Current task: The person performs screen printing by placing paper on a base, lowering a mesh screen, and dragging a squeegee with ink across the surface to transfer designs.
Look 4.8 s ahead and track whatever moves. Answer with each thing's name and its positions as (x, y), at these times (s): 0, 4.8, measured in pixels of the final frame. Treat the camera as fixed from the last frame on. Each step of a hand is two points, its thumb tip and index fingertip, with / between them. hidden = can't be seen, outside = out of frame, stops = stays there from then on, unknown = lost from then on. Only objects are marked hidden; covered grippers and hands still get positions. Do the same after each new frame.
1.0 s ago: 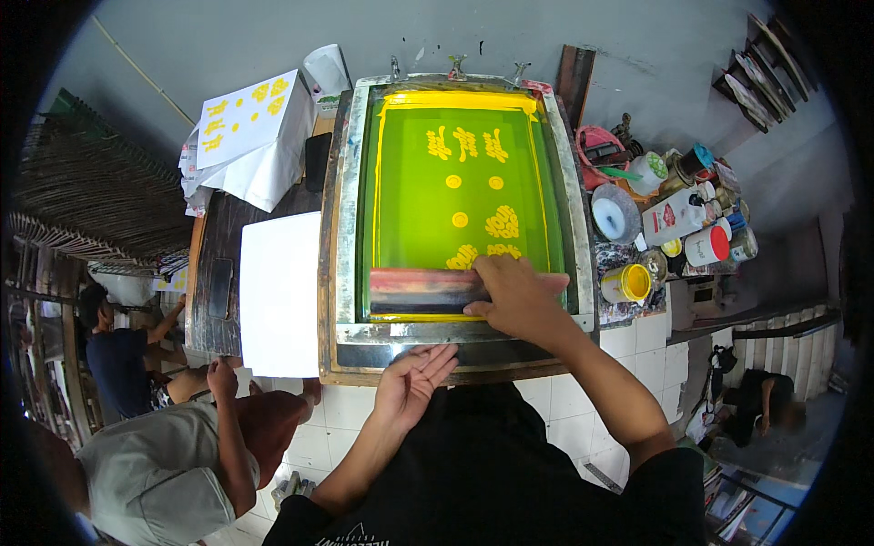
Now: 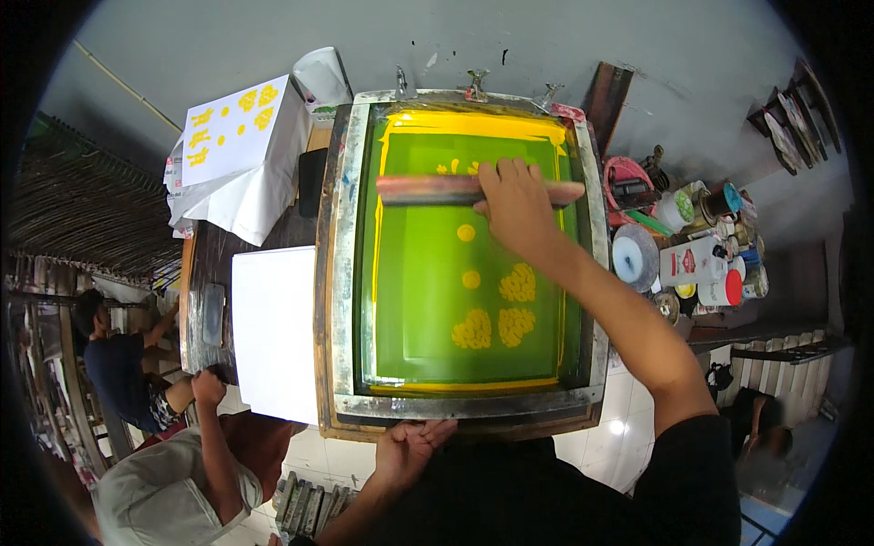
white paper sheet: (275, 334) (474, 255)
left hand: (414, 430)/(432, 415) (545, 194)/(522, 150)

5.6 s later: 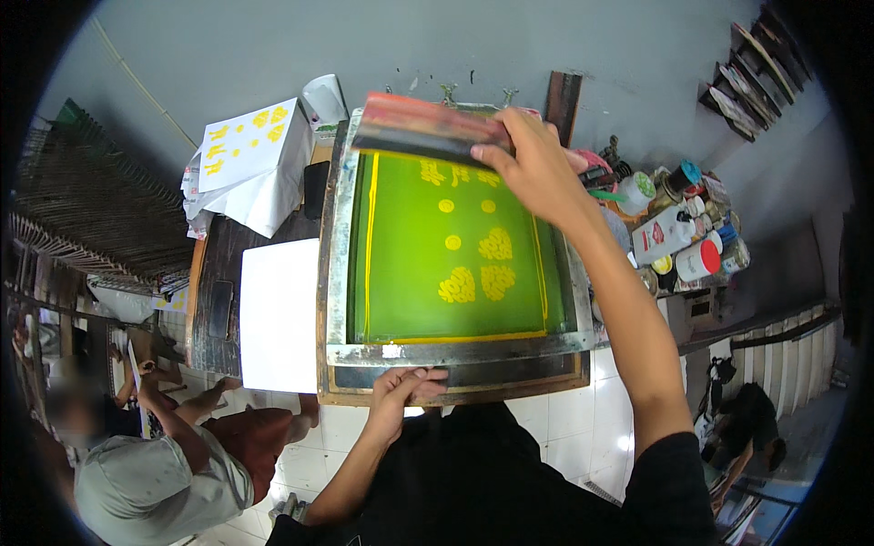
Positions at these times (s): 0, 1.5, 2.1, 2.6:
wooden squeegee: (464, 136) (461, 288) (457, 313) (455, 200)
left hand: (418, 370)/(433, 369) (411, 367)/(432, 362) (397, 387)/(415, 372) (394, 406)/(413, 386)
right hand: (479, 153)/(496, 129) (464, 312)/(476, 288) (461, 325)/(464, 303) (461, 206)/(462, 192)

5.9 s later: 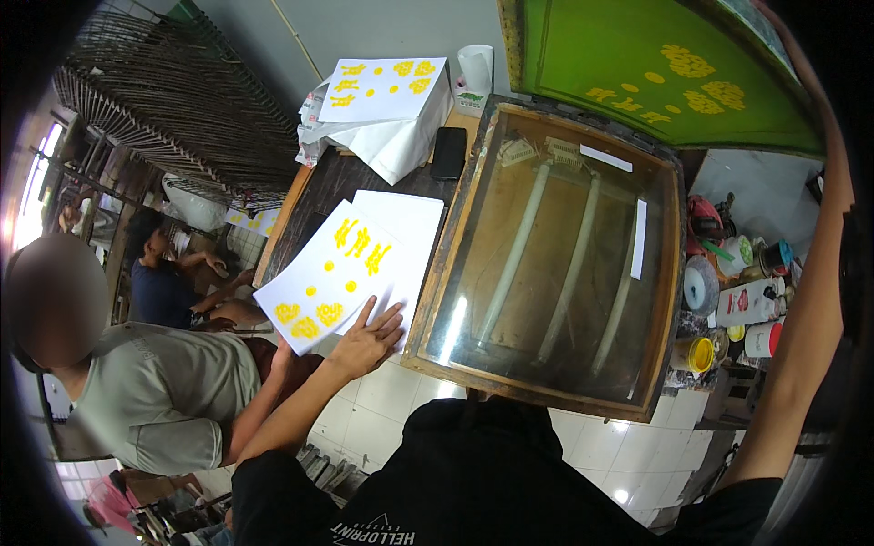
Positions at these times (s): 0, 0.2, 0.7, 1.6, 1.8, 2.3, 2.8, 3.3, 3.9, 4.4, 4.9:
wooden squeegee: hidden hidden hidden hidden hidden (621, 115) (600, 149) (569, 334) (565, 325) (586, 231) (594, 142)
green mesh printing screen: hidden hidden (664, 76) (624, 58) (626, 81) (582, 238) stops
white paper sheet: (403, 246) (386, 259) (451, 279) (579, 240) (625, 241) hidden hidden hidden hidden hidden hidden
left hand: (391, 351)/(401, 324) (380, 324)/(387, 303) (504, 245)/(495, 207) (644, 206)/(632, 167) (651, 176)/(638, 141) (519, 370)/(526, 379) (512, 372)/(520, 386) (516, 361)/(520, 376) (503, 362)/(516, 359) (494, 374)/(508, 380) (488, 384)/(503, 390)

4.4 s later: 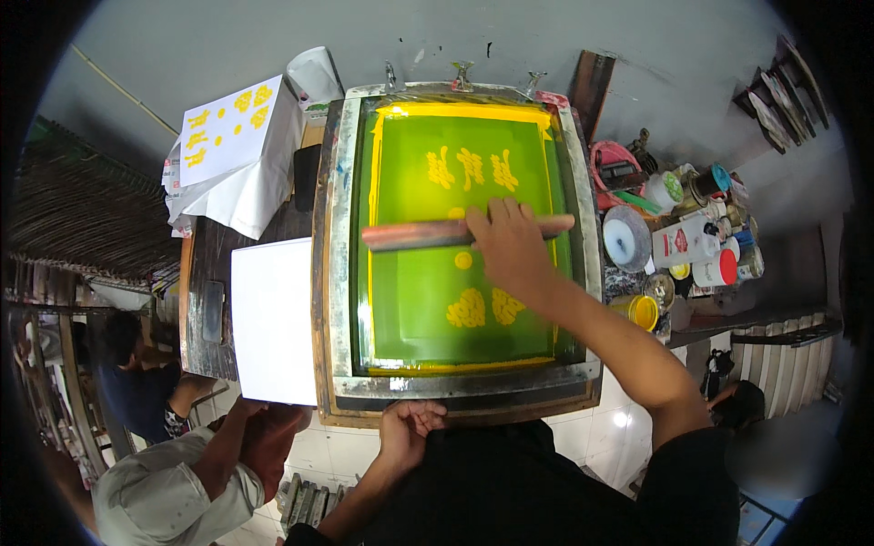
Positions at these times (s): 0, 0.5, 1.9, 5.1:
wooden squeegee: (467, 233) (462, 118) (484, 318) hidden
green mesh printing screen: (464, 235) (464, 235) (481, 209) hidden
white paper sheet: (273, 322) (273, 322) (273, 322) (461, 238)
left hand: (416, 403)/(432, 405) (414, 413)/(431, 415) (387, 404)/(432, 381) (524, 195)/(506, 155)
right hand: (479, 237)/(477, 221) (472, 128)/(470, 101) (546, 324)/(564, 303) unknown

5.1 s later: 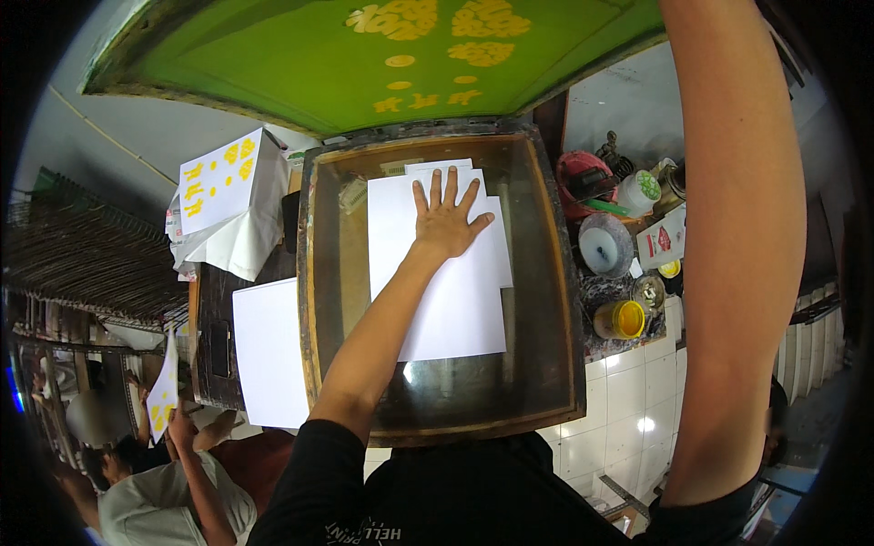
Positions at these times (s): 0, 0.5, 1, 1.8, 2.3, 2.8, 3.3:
wooden squeegee: hidden hidden (422, 333) (432, 267) (424, 151) (431, 130) (439, 225)
green mesh printing screen: hidden (395, 73) (438, 263) stops
white paper sheet: (437, 266) (442, 285) stops
left hand: (492, 217)/(473, 181) (462, 186)/(444, 144) (396, 415)/(417, 408) (405, 423)/(423, 421) (404, 433)/(422, 432) (402, 429)/(420, 427) (402, 419)/(417, 410)

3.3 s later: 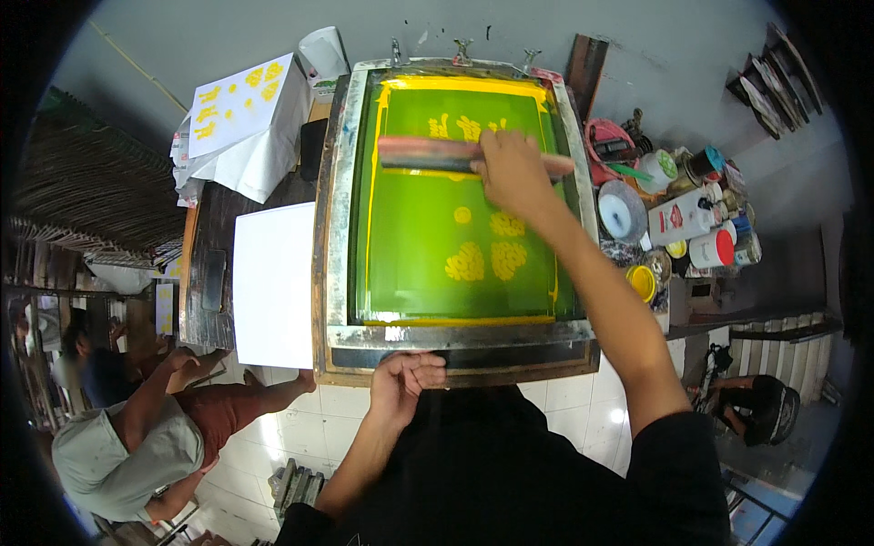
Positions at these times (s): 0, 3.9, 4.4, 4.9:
wooden squeegee: (474, 158) hidden (469, 219) (460, 296)
green mesh printing screen: (462, 202) (471, 3) (470, 204) (467, 203)
white paper sheet: (273, 287) (473, 201) hidden hidden
left hand: (412, 360)/(428, 351) (544, 117)/(510, 80) (417, 354)/(433, 352) (413, 352)/(430, 346)

